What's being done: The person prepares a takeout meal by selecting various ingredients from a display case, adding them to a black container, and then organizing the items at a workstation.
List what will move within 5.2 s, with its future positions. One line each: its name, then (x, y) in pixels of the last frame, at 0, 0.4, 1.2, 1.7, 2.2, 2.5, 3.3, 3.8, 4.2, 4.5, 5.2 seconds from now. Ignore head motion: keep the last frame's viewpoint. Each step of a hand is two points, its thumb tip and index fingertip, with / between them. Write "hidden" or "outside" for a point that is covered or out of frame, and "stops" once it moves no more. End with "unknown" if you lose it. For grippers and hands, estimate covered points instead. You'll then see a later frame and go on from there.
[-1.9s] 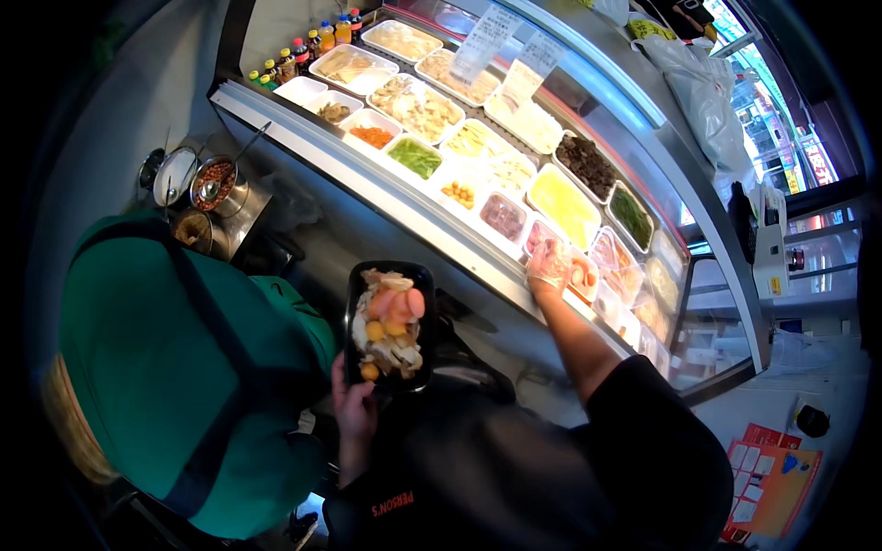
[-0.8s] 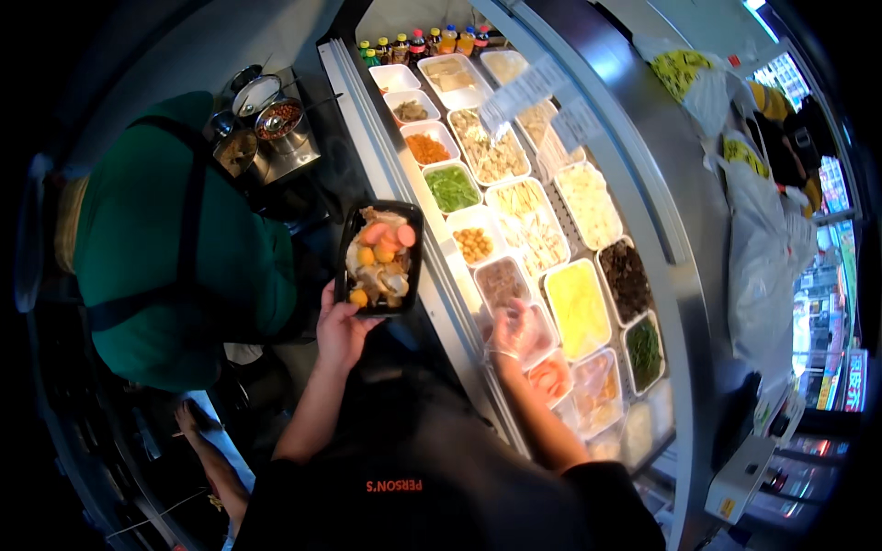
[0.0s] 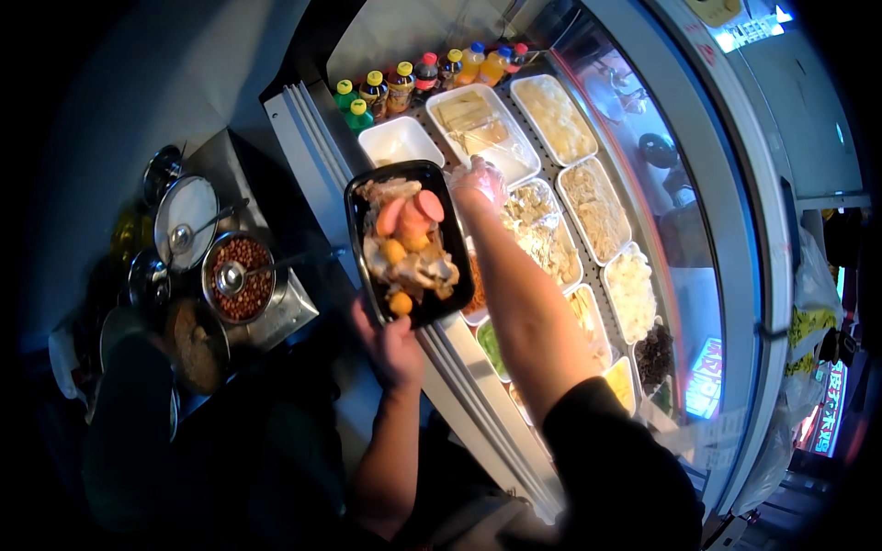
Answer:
black takeout container: (408, 245) (402, 226) (410, 218) (426, 216) (439, 217) (442, 216) (424, 302) (472, 421) (502, 463) (502, 478) (374, 438)
folded yellow tofu sheets: (482, 141) (482, 141) (478, 126) (486, 111) (504, 115) (514, 119) (580, 458) (526, 502) (550, 537) (544, 540) (387, 492)
left hand: (399, 323)/(365, 281) (387, 312)/(351, 270) (396, 303)/(363, 262) (410, 305)/(374, 267) (419, 303)/(386, 270) (425, 302)/(390, 261) (401, 373)/(379, 330) (431, 470)/(430, 430) (462, 505)/(465, 469) (462, 520)/(466, 486) (357, 481)/(339, 453)
right hand: (467, 166)/(476, 168) (442, 127)/(454, 123) (495, 150)/(504, 138) (496, 133)/(502, 136) (531, 131)/(538, 132) (542, 133)/(544, 130) (481, 366)/(496, 358) (517, 502)/(526, 495) (555, 518)/(566, 512) (566, 517)/(577, 512) (436, 413)/(456, 366)

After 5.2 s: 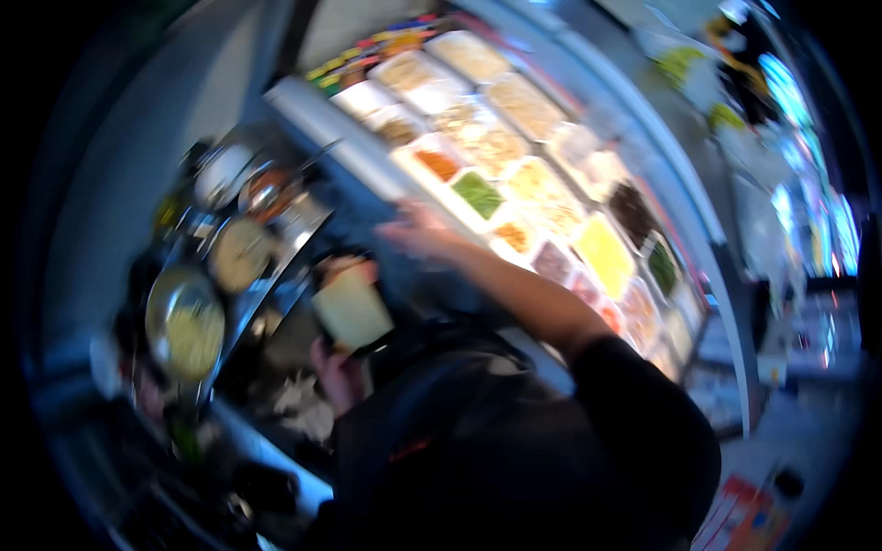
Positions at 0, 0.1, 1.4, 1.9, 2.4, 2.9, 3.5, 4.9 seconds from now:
black takeout container: (350, 303) (332, 302) (315, 277) (316, 270) (316, 258) (319, 256) (316, 261) (296, 290)
folded yellow tofu sheets: (351, 310) (332, 308) (315, 286) (319, 276) (320, 265) (322, 263) (318, 270) (296, 302)
metal ladle with dark handle: (256, 176) (256, 176) hidden (304, 184) (314, 176) (325, 207) (328, 197) (304, 176)
left hand: (343, 353)/(323, 331) (325, 349)/(307, 330) (316, 325)/(304, 312) (314, 317)/(301, 302) (316, 305)/(301, 290) (315, 305)/(299, 286) (313, 313)/(297, 294) (287, 341)/(269, 319)
right hand: (383, 234)/(397, 208) (335, 200)/(357, 190) (297, 172)/(287, 182) (295, 180)/(295, 184) (310, 166)/(310, 173) (329, 202)/(329, 199) (343, 180)/(342, 187) (306, 167)/(309, 170)

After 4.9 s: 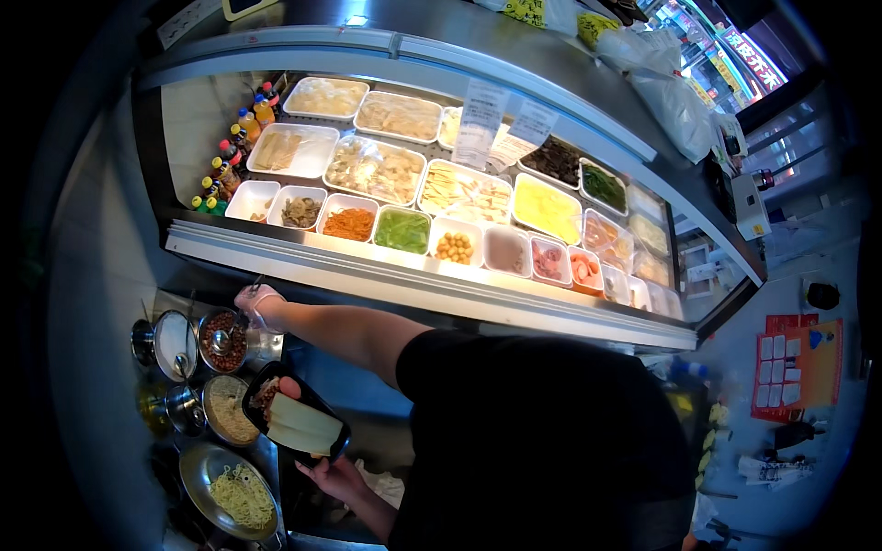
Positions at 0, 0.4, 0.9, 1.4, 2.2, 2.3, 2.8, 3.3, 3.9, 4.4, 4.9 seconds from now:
black takeout container: (296, 415) (298, 411) (290, 423) (325, 377) (451, 334) (461, 334) (478, 338) (490, 314) (532, 313) (508, 313) (404, 248)
folded yellow tofu sheets: (303, 424) (305, 420) (299, 433) (329, 385) (452, 344) (463, 346) (479, 348) (490, 324) (536, 322) (516, 322) (412, 256)
left hand: (320, 461)/(291, 452) (324, 458)/(297, 444) (322, 468)/(292, 459) (336, 430)/(306, 410) (446, 394)/(429, 377) (457, 394)/(440, 378) (479, 393)/(457, 371) (480, 365)/(463, 340) (545, 362)/(522, 350) (529, 359)/(501, 352) (423, 298)/(393, 290)
right hand: (234, 304)/(238, 305) (232, 314)/(238, 312) (254, 331)/(250, 319) (415, 342)/(408, 336) (549, 269)/(551, 257) (547, 271)/(550, 259) (541, 272)/(543, 257) (551, 266)/(551, 258) (571, 211)/(571, 198) (521, 191)/(517, 178) (436, 165)/(437, 151)

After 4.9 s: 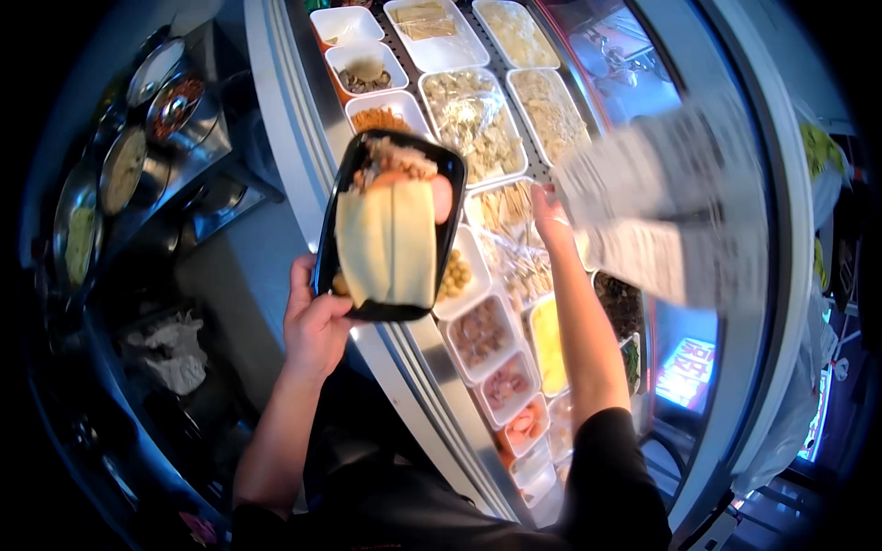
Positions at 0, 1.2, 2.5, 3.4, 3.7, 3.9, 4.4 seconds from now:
black takeout container: (390, 226) (398, 37) (489, 73) (428, 103) (424, 108) (427, 115) (438, 102)
folded yellow tofu sheets: (387, 244) (398, 41) (487, 79) (411, 118) (408, 127) (410, 134) (426, 119)
handful of pale enoki mushrooms: hidden (534, 97) (521, 57) (444, 54) (444, 68) (443, 72) (455, 79)
left hand: (343, 301)/(326, 255) (353, 68)/(355, 48) (447, 87)/(457, 73) (362, 140)/(375, 110) (359, 151)/(370, 121) (360, 158)/(372, 126) (383, 142)/(387, 118)
right hand: (527, 188)/(543, 178) (524, 95)/(534, 84) (526, 54)/(535, 41) (444, 101)/(443, 56) (475, 109)/(476, 79) (485, 103)/(479, 80) (619, 67)/(622, 65)

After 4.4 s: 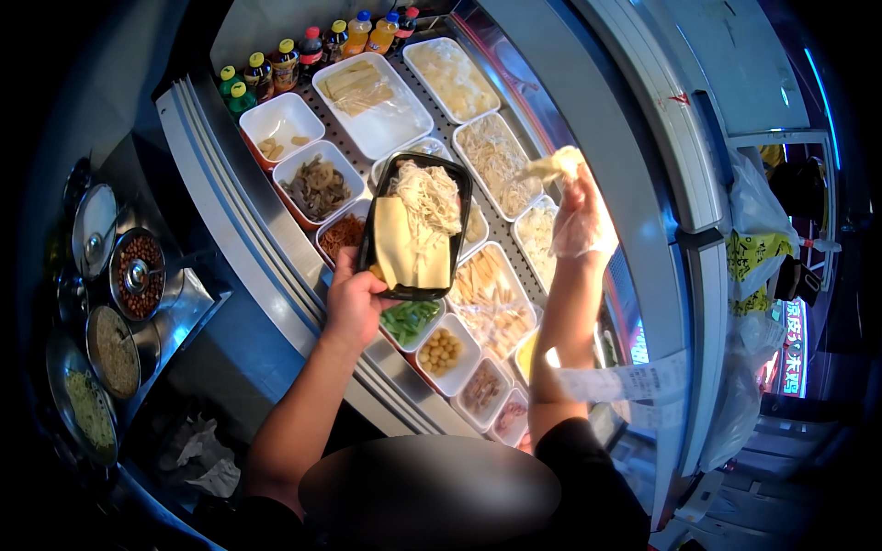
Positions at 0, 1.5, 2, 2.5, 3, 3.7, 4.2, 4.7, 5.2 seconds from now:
black takeout container: (416, 226) (505, 371) (542, 365) (553, 348) stops
folded yellow tofu sheets: (409, 248) (498, 380) (540, 374) (549, 356) (549, 361) (546, 351) stops
handful of pale enoki mushrooms: (427, 197) (519, 349) (559, 347) (568, 332) stops
handful of black wood ear mushrooms: hidden hidden (581, 300) (589, 308) (585, 358) (553, 369) stops
left hand: (378, 283)/(370, 249) (473, 409)/(464, 383) (516, 396)/(511, 378) (527, 378)/(523, 360) stops
right hand: (588, 167)/(591, 161) (591, 367)/(601, 358) (573, 325)/(579, 306) (590, 323)/(594, 315) (588, 366)/(595, 357) (586, 370)/(588, 373) (577, 372)/(579, 359) (596, 326)/(602, 317) (571, 376)/(572, 368)

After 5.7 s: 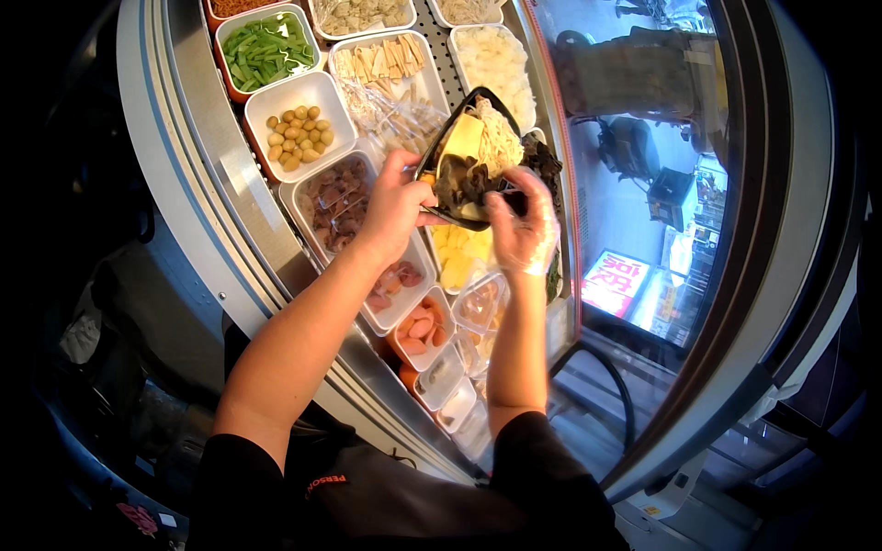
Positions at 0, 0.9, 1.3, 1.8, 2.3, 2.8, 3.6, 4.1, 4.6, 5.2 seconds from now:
black takeout container: (470, 158) (481, 173) (481, 167) (485, 176) (484, 185) (489, 197) (405, 315) (354, 363) (252, 342) (268, 346)
folded yellow tofu sheets: (462, 146) (476, 164) (473, 154) (482, 156) (476, 192) (474, 207) (386, 320) (330, 368) (227, 341) (242, 346)
handful of pale enoki mushrooms: (498, 135) (511, 148) (511, 142) (516, 146) (514, 151) (520, 162) (448, 279) (407, 335) (301, 317) (313, 328)
handful of black wood ear mushrooms: (473, 185) (472, 184) (478, 179) (486, 190) (512, 197) (493, 201) (415, 335) (352, 381) (242, 359) (259, 366)
left hand: (429, 195)/(427, 165) (437, 163)/(439, 174) (431, 158)/(435, 171) (442, 168)/(444, 176) (447, 170)/(448, 180) (445, 183)/(444, 192) (314, 334)/(331, 326) (244, 383)/(273, 361) (148, 362)/(175, 338) (172, 353)/(192, 335)
right hand: (492, 198)/(510, 176) (520, 195)/(529, 177) (535, 202)/(557, 171) (495, 203)/(504, 182) (537, 195)/(542, 187) (497, 203)/(503, 192) (497, 414)/(530, 381) (482, 450)/(518, 443) (329, 532)/outside (337, 512)/(383, 508)

